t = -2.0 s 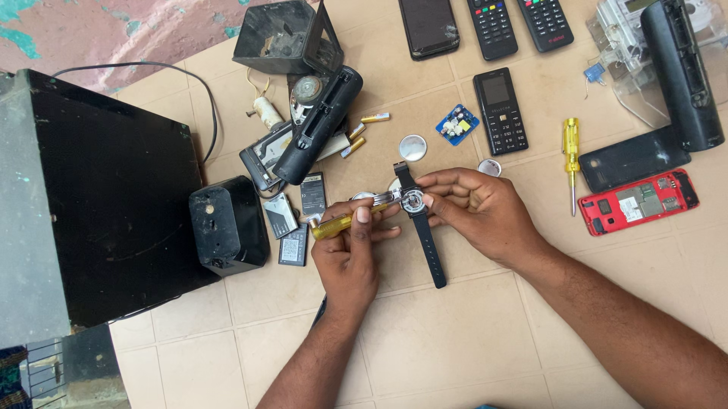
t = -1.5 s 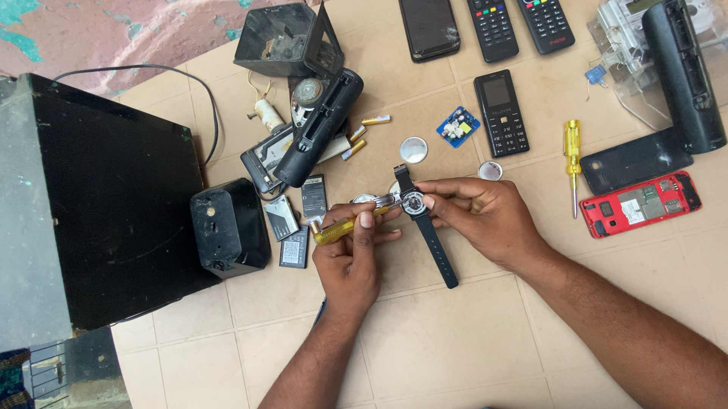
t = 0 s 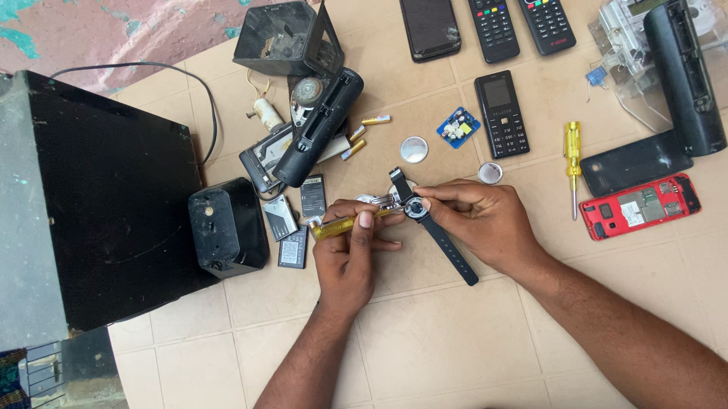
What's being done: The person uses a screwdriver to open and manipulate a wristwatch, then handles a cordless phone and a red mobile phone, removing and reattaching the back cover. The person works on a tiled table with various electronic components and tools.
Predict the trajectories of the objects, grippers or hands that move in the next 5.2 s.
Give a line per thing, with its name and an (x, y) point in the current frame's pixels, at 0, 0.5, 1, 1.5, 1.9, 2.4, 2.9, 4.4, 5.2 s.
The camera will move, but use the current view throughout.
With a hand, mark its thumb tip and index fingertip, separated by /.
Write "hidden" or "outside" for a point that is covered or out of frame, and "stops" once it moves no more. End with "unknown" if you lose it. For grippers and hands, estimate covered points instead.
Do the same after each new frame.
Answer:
black-strap wristwatch: (416, 208) (417, 207) (416, 207) (416, 204) (420, 194) (418, 194) (417, 194) (425, 183) (421, 188)
yellow-handled screwdriver: (346, 224) (364, 238) (347, 223) (344, 222) (374, 251) (375, 251) (373, 254) (386, 250) (382, 255)
left hand: (364, 217)/(377, 207) (385, 226)/(387, 217) (369, 216)/(382, 207) (365, 215)/(376, 203) (394, 236)/(387, 222) (396, 239)/(391, 224) (394, 239)/(389, 226) (409, 242)/(400, 221) (404, 241)/(395, 225)
right hand: (428, 208)/(419, 193) (427, 208)/(418, 192) (427, 208)/(417, 193) (427, 204)/(416, 188) (434, 193)/(423, 177) (434, 195)/(425, 177) (432, 196)/(423, 178) (440, 184)/(435, 174) (437, 190)/(432, 178)

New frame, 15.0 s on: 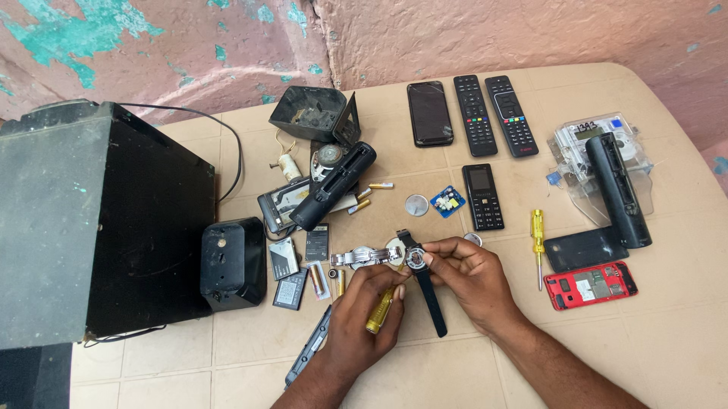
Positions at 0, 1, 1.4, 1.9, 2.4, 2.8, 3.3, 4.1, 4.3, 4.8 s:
yellow-handled screwdriver: (383, 307) (389, 312) (390, 311) (385, 309) (371, 291) (357, 280) (357, 284) (370, 289) (367, 286) (357, 272)
left hand: (405, 293)/(399, 275) (407, 304)/(405, 283) (408, 303)/(406, 284) (405, 296)/(403, 280) (394, 282)/(388, 268) (383, 274)/(388, 270) (385, 275)/(382, 271) (391, 279)/(382, 270) (389, 278)/(384, 267) (383, 270)/(382, 262)

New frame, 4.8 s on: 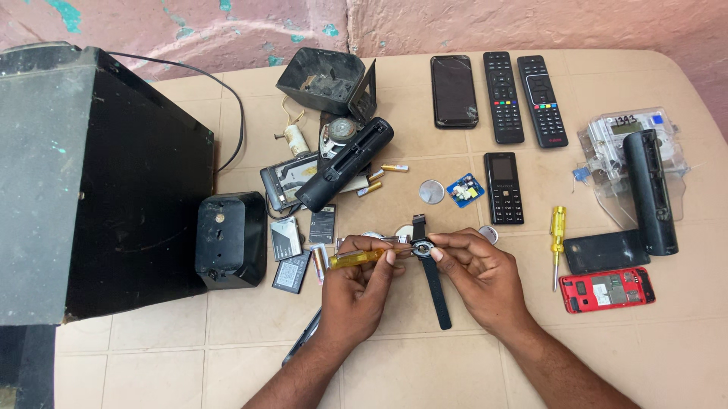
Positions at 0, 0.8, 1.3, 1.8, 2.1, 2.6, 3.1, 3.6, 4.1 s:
black-strap wristwatch: (422, 249) (432, 241) (491, 229) (511, 225) (461, 232) (425, 249) (517, 220) (492, 218) (506, 234)
yellow-handled screwdriver: (363, 257) (365, 261) (326, 255) (344, 256) (341, 255) (361, 261) (361, 260) (365, 262) (369, 262)
left hand: (391, 257)/(391, 248) (391, 259)/(391, 249) (352, 243)/(350, 234) (366, 247)/(364, 227) (361, 248)/(359, 227) (382, 252)/(377, 230) (383, 254)/(379, 230) (389, 255)/(386, 235) (393, 256)/(390, 235)
right hand: (437, 256)/(431, 239) (444, 245)/(438, 231) (507, 231)/(501, 214) (526, 229)/(523, 208) (473, 238)/(469, 216) (434, 261)/(447, 254) (531, 225)/(542, 223) (506, 217)/(509, 210) (520, 237)/(523, 224)

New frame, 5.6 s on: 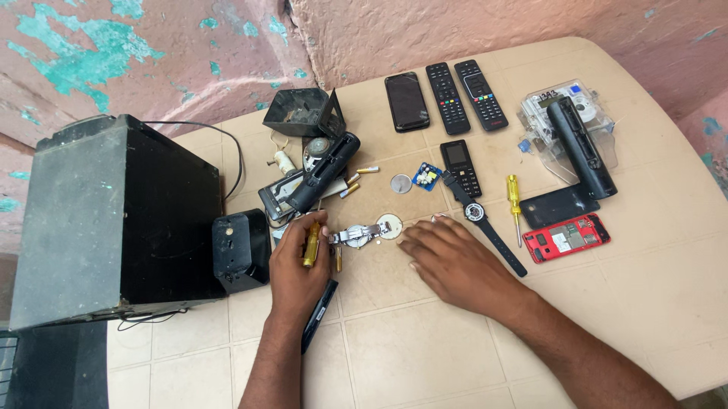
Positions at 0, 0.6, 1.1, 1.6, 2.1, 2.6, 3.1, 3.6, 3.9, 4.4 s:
yellow-handled screwdriver: (313, 240) (324, 240) (322, 238) (322, 238) (324, 239) (325, 238) (328, 237) (342, 241) (372, 241) (229, 261)
silver metal-band wristwatch: (364, 233) (364, 233) (364, 233) (364, 233) (364, 233) (364, 233) (364, 233) (364, 233) (391, 219) (394, 220)
left hand: (327, 230)/(322, 215) (338, 230)/(334, 216) (336, 228)/(331, 216) (337, 229)/(334, 217) (340, 230)/(335, 218) (340, 229)/(335, 217) (345, 235)/(336, 213) (358, 241)/(350, 212) (387, 242)/(377, 214) (239, 240)/(237, 227)
right hand: (416, 264)/(405, 240) (379, 308)/(374, 251) (380, 312)/(376, 253) (382, 306)/(382, 246) (397, 283)/(409, 223) (394, 300)/(409, 236) (396, 294)/(409, 233) (391, 297)/(403, 240) (385, 300)/(397, 242) (368, 307)/(361, 257)

